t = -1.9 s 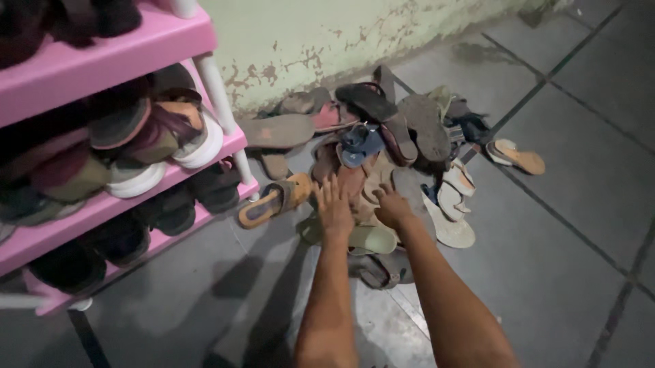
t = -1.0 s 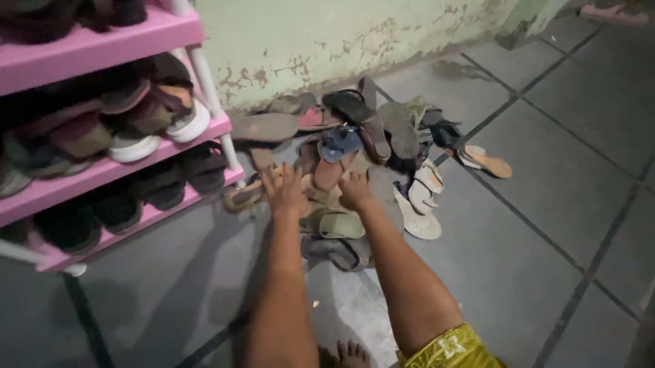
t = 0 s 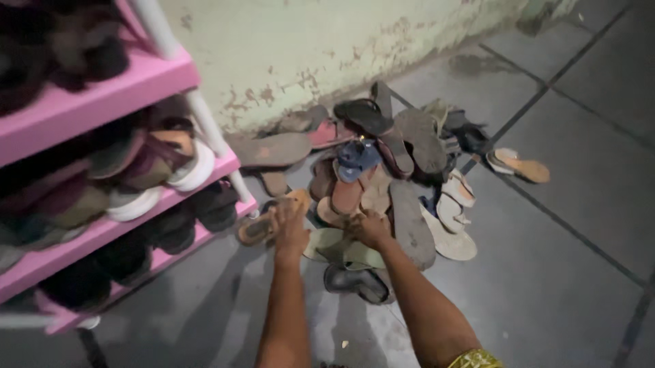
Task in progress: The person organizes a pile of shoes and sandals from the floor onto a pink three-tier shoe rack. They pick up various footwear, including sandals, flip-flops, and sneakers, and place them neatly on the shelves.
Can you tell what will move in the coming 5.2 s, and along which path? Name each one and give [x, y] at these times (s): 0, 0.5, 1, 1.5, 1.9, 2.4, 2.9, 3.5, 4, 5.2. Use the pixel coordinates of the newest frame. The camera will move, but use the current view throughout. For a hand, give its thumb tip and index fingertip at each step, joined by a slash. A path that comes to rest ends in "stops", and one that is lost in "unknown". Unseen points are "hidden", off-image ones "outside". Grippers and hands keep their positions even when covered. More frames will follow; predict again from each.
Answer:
pink flat shoe: [395, 153] [395, 153] [392, 152] [391, 154] [383, 154] [382, 154] [368, 173] [355, 198] [317, 203] outside
left hand: [309, 230]/[301, 205] [281, 249]/[277, 223] [289, 244]/[278, 218] [296, 242]/[286, 216] [296, 241]/[285, 217] [306, 218]/[295, 203] [358, 217]/[354, 187] [351, 233]/[340, 224] [303, 203]/[299, 195] outside
right hand: [354, 230]/[355, 220] [391, 188]/[390, 175] [390, 181]/[411, 153] [388, 176]/[404, 168] [378, 179]/[389, 175] [361, 179]/[375, 167] [357, 214]/[357, 208] [373, 201]/[373, 200] [313, 190]/[307, 181] [177, 190]/[153, 150]

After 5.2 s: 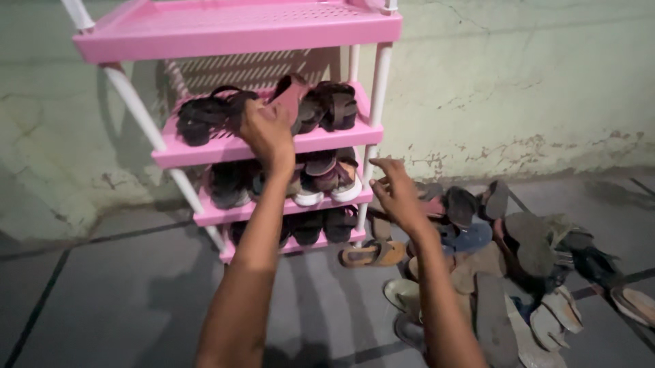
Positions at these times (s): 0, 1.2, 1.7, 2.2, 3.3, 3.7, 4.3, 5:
pink flat shoe: [285, 102] [301, 93] [296, 95] [300, 94] hidden hidden hidden hidden
pink flat shoe: [501, 235] [501, 235] [501, 235] [501, 235] [501, 235] [501, 235] [509, 231] [472, 194]
left hand: [282, 103]/[265, 101] [319, 124]/[287, 81] [318, 116]/[281, 101] [324, 104]/[276, 93] [431, 257]/[430, 232] [427, 329]/[431, 301] [431, 314]/[430, 296] [432, 306]/[424, 292]
right hand: [373, 184]/[372, 161] [366, 189]/[364, 168] [366, 194]/[364, 172] [366, 199]/[363, 172] [452, 270]/[449, 264] [495, 268]/[499, 262] [503, 269]/[516, 266] [480, 210]/[484, 209]

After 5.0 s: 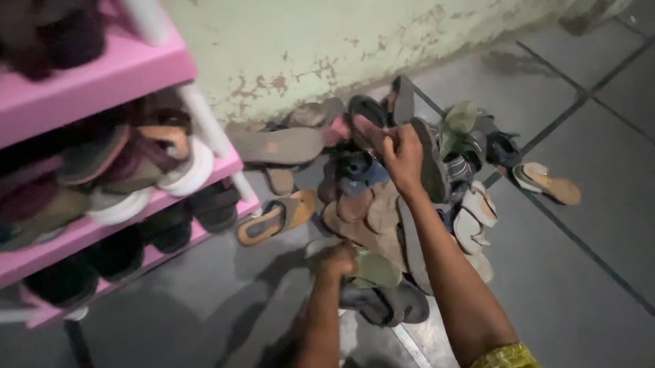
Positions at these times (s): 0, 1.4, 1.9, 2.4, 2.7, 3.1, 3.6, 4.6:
pink flat shoe: [372, 135] outside hidden outside outside outside outside outside
left hand: [358, 259]/[347, 243] [2, 100]/[40, 64] outside [62, 93]/outside outside outside outside [201, 143]/[162, 128]
right hand: [388, 138]/[392, 135] [100, 246]/[104, 134] outside [117, 173]/[109, 37] [141, 158]/[113, 20] [181, 153]/[147, 38] [147, 166]/[81, 45] [249, 170]/[229, 112]

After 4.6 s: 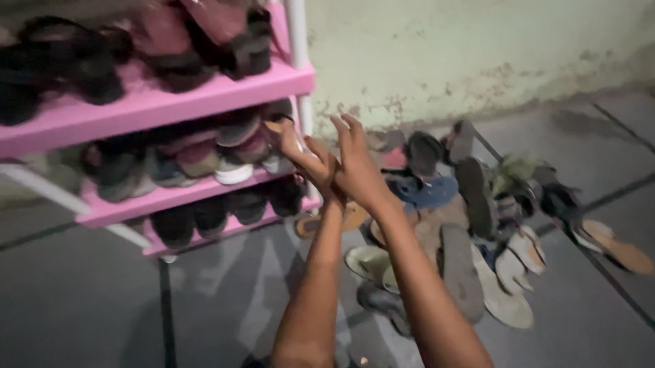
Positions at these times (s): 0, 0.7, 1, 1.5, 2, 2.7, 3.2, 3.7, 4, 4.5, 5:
dark gray strapped sandal: [476, 197] [476, 197] [476, 197] [476, 197] [469, 189] [455, 186] [410, 201] [410, 194] [398, 194] [382, 191] [358, 149]
left hand: [309, 136]/[288, 123] [386, 224]/[387, 206] [380, 242]/[386, 226] [373, 258]/[380, 242] [369, 259]/[377, 239] [374, 251]/[379, 240] [367, 245]/[366, 239] [383, 247]/[398, 230] [394, 243]/[403, 224] [385, 216]/[390, 199] [336, 186]/[335, 169]
right hand: [336, 160]/[334, 118] [412, 229]/[416, 207] [429, 254]/[431, 239] [433, 259]/[428, 239] [476, 225]/[503, 214] [432, 208]/[445, 203] [381, 230]/[382, 226] [407, 174]/[408, 177] [416, 147]/[416, 151] [419, 134]/[427, 127] [416, 129]/[425, 114]

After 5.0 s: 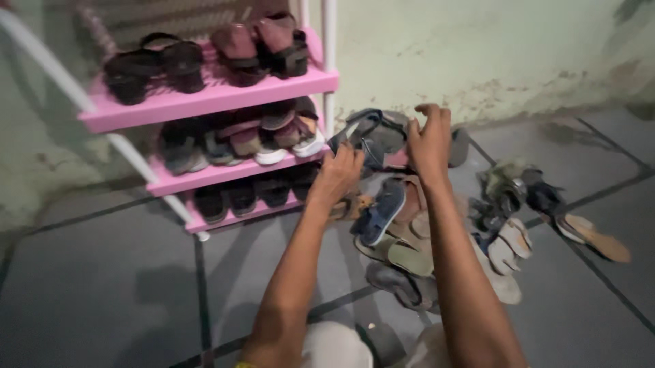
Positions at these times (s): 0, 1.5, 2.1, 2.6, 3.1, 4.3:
dark gray strapped sandal: [370, 138] outside outside outside outside hidden
left hand: [353, 165]/[353, 152] outside outside outside outside [303, 154]/[304, 141]
right hand: [414, 119]/[421, 108] [236, 69]/[228, 11] [195, 24]/outside [188, 18]/outside [184, 18]/outside [390, 137]/[389, 121]

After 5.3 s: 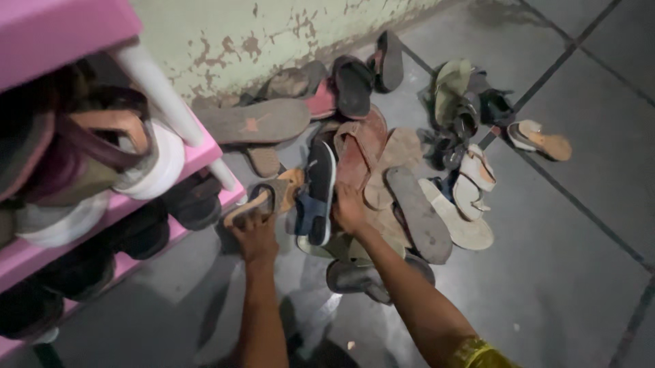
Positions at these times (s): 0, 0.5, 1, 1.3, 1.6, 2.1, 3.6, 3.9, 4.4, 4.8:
pink flip-flop with gray sole: [419, 215] [419, 215] [414, 214] [393, 217] [375, 206] [364, 120] [362, 127] stops
blue flip-flop: [316, 192] [315, 185] [316, 182] [312, 179] [295, 177] [294, 178] [295, 183] stops
black strapped sandal: [495, 106] [495, 106] [495, 106] [495, 106] [495, 106] [495, 106] [495, 106] [495, 106] [495, 106] [480, 112]
left hand: [269, 236]/[270, 216] [323, 205]/[306, 187] [324, 227]/[309, 199] [312, 225]/[303, 193] [305, 212]/[288, 191] [306, 211]/[289, 191] [382, 206]/[372, 173] [410, 217]/[407, 180] [412, 201]/[406, 166] [412, 202]/[408, 167]
right hand: [335, 199]/[335, 179] [325, 200]/[328, 175] [390, 203]/[423, 202] [370, 210]/[405, 199] [349, 203]/[378, 183] [353, 157]/[380, 124] [396, 183]/[398, 173] [455, 141]/[455, 132] [461, 127]/[475, 108] [471, 123]/[476, 116]

